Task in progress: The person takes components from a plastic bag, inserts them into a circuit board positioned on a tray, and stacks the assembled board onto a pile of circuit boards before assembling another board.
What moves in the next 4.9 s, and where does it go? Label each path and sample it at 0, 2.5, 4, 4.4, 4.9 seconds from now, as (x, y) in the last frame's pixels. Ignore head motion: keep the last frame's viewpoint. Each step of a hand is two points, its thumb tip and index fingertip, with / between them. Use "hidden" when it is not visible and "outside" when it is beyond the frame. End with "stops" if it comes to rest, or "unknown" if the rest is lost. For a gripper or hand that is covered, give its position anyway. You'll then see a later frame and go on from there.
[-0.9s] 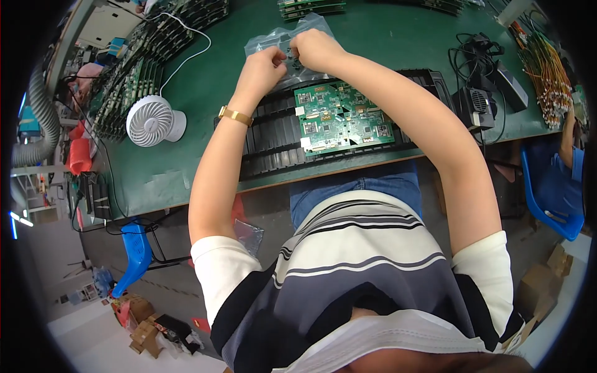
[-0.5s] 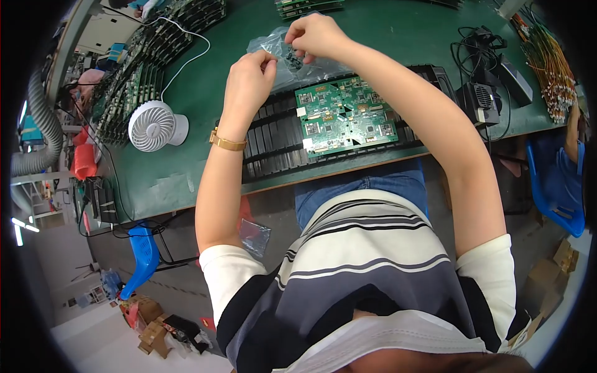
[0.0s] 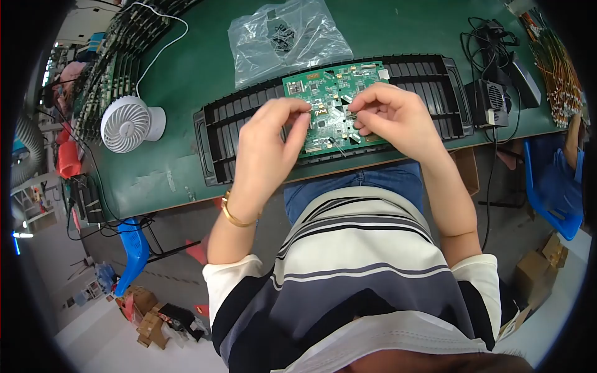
small black capacitor: (309, 111) (316, 101) (320, 104) hidden hidden
small black capacitor: (353, 114) (357, 117) (359, 117) (372, 92) (360, 53)
left hand: (303, 121)/(306, 109) (306, 109)/(312, 96) (312, 104)/(307, 102) (317, 110)/(311, 107) (292, 61)/(292, 47)
right hand: (361, 119)/(352, 111) (370, 120)/(359, 114) (371, 123)/(360, 117) (383, 98)/(372, 91) (374, 59)/(359, 48)

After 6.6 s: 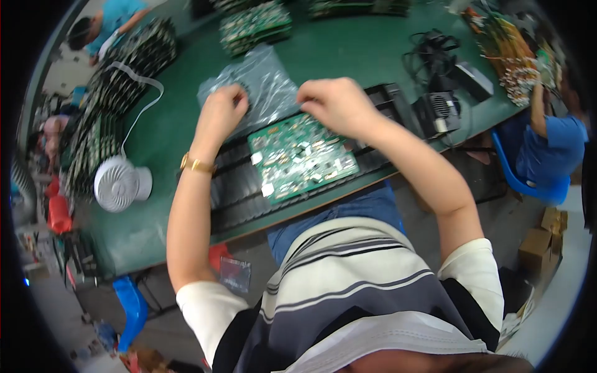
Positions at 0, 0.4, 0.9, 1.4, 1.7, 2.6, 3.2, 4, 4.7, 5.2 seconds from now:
small black capacitor: (299, 103) (298, 108) (299, 110) (303, 109) (302, 109) (308, 136) (316, 158) (319, 157) (318, 130) (301, 122)
small black capacitor: (239, 99) (230, 103) (257, 154) (258, 161) (264, 153) (283, 131) (288, 130) (289, 131) (310, 193) (304, 194)
left hand: (241, 102)/(241, 101) (235, 104)/(236, 103) (247, 159)/(252, 147) (254, 169)/(255, 159) unknown
right hand: (308, 107)/(303, 100) (305, 110)/(305, 107) (312, 112)/(308, 108) (313, 112)/(305, 106) (312, 111)/(305, 106) (318, 142)/(309, 134) (327, 169)/(320, 163) (329, 167)/(324, 164) (329, 133)/(322, 127) (309, 120)/(303, 118)

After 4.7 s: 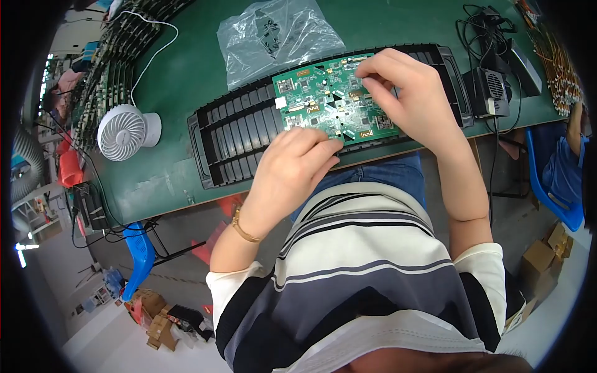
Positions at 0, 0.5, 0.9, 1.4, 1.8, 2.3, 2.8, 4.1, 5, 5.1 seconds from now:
small black capacitor: (359, 78) (338, 66) (337, 66) (329, 67) (327, 68) (322, 72) hidden hidden hidden hidden
small black capacitor: (340, 152) (333, 152) (329, 147) (329, 146) (314, 126) (310, 119) (298, 94) (317, 84) (322, 88) (322, 87)
small black capacitor: hidden hidden hidden hidden hidden hidden hidden (265, 16) (272, 8) (285, 13)
left hand: (332, 160)/(335, 150) (330, 157)/(330, 150) (324, 153)/(323, 146) (324, 153)/(323, 145) (311, 136)/(308, 127) (304, 127)/(304, 117) (295, 105)/(294, 93) (312, 90)/(313, 82) (315, 92)/(315, 87) (315, 91)/(315, 87)
right hand: (373, 85)/(365, 76) (348, 66)/(342, 63) (349, 66)/(342, 64) (344, 67)/(338, 63) (337, 66)/(336, 63) (337, 73)/(334, 68) (288, 48)/(289, 44) (283, 28)/(278, 26) (288, 14)/(280, 10) (294, 13)/(287, 8)

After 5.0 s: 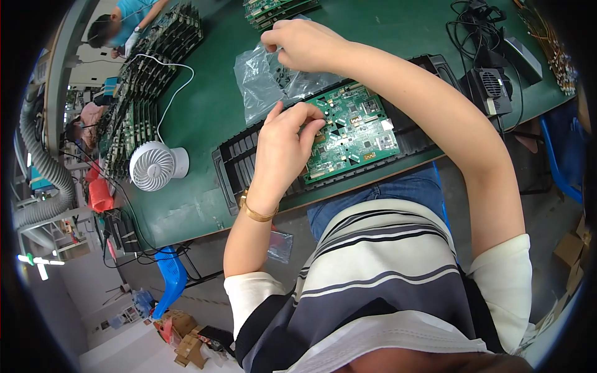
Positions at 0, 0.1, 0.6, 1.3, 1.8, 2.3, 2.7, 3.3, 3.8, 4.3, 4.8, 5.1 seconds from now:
small black capacitor: (271, 48) (282, 52) (320, 81) (337, 98) (335, 96) (329, 96) (323, 102) (326, 111) hidden hidden hidden hidden
small black capacitor: hidden hidden hidden hidden hidden (284, 61) (278, 65) (267, 64) (298, 70) (317, 136) (314, 153) (314, 153)
small black capacitor: hidden hidden hidden hidden hidden hidden hidden hidden (306, 85) (364, 115) (360, 112) (357, 113)
left hand: (318, 123)/(317, 119) (318, 123)/(317, 119) (317, 126)/(317, 120) (296, 101)/(298, 92) (288, 78)/(290, 65) (278, 72)/(281, 60) (276, 72)/(275, 65) (261, 71)/(262, 64) (292, 77)/(295, 67) (312, 143)/(311, 133) (313, 159)/(307, 153) (312, 160)/(307, 153)
right hand: (286, 52)/(278, 49) (290, 51)/(283, 47) (331, 80)/(325, 76) (349, 100)/(339, 95) (346, 102)/(334, 94) (340, 99)/(330, 92) (332, 101)/(328, 98) (334, 107)/(331, 101) (312, 99)/(304, 74) (372, 120)/(365, 111) (368, 118)/(361, 109) (365, 119)/(360, 112)

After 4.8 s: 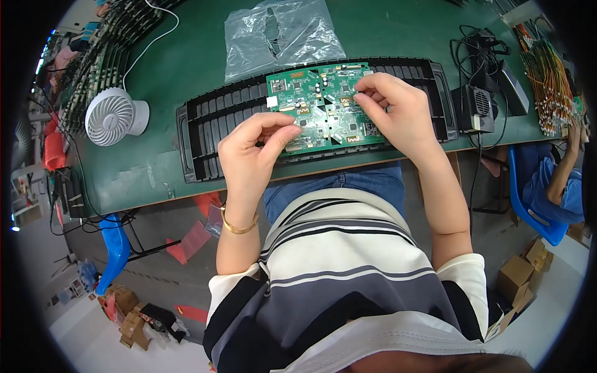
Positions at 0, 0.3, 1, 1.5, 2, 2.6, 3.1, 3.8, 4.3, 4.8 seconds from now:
small black capacitor: (298, 124) (298, 124) (292, 124) (294, 129) (296, 139) (318, 149) (299, 130) (297, 127) (298, 125) (312, 129)
small black capacitor: (355, 93) (352, 93) (350, 93) (347, 95) (345, 103) (326, 142) (324, 128) (333, 126) stops
left hand: (295, 131)/(291, 122) (294, 132)/(290, 122) (286, 131)/(286, 120) (291, 135)/(289, 125) (293, 145)/(292, 134) (305, 151)/(306, 140) (298, 143)/(296, 122) (293, 146)/(296, 111) (297, 143)/(301, 106) (305, 144)/(313, 119)
right hand: (362, 101)/(358, 90) (359, 101)/(356, 92) (355, 98)/(357, 94) (354, 99)/(356, 94) (353, 104)/(353, 101) (337, 132)/(321, 108) (332, 137)/(314, 110) (338, 136)/(326, 122) stops

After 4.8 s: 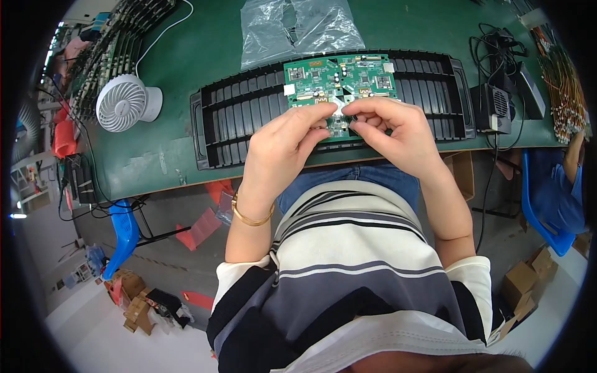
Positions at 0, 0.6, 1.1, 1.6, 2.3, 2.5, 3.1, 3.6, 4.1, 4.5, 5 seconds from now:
small black capacitor: (353, 119) (353, 119) (353, 120) (368, 102) (361, 98) (360, 93) (357, 102) (350, 104) (347, 103) (347, 110) hidden
small black capacitor: hidden hidden hidden hidden hidden (299, 39) (290, 20) (334, 77) (328, 103) (335, 105) (340, 108)
left hand: (323, 134)/(331, 108) (322, 137)/(332, 116) (324, 141)/(328, 126) (320, 142)/(318, 130) (288, 39)/(287, 36) (289, 42)/(289, 38) (288, 25)/(287, 21) (324, 85)/(330, 76) (320, 114)/(323, 102) (326, 117)/(330, 103) (327, 118)/(336, 107)
right hand: (359, 129)/(347, 116) (359, 129)/(350, 116) (357, 130)/(349, 116) (370, 111)/(366, 96) (365, 104)/(361, 93) (368, 101)/(363, 94) (366, 109)/(361, 102) (363, 109)/(356, 103) (360, 111)/(355, 103) (355, 113)/(350, 108) (298, 40)/(298, 41)

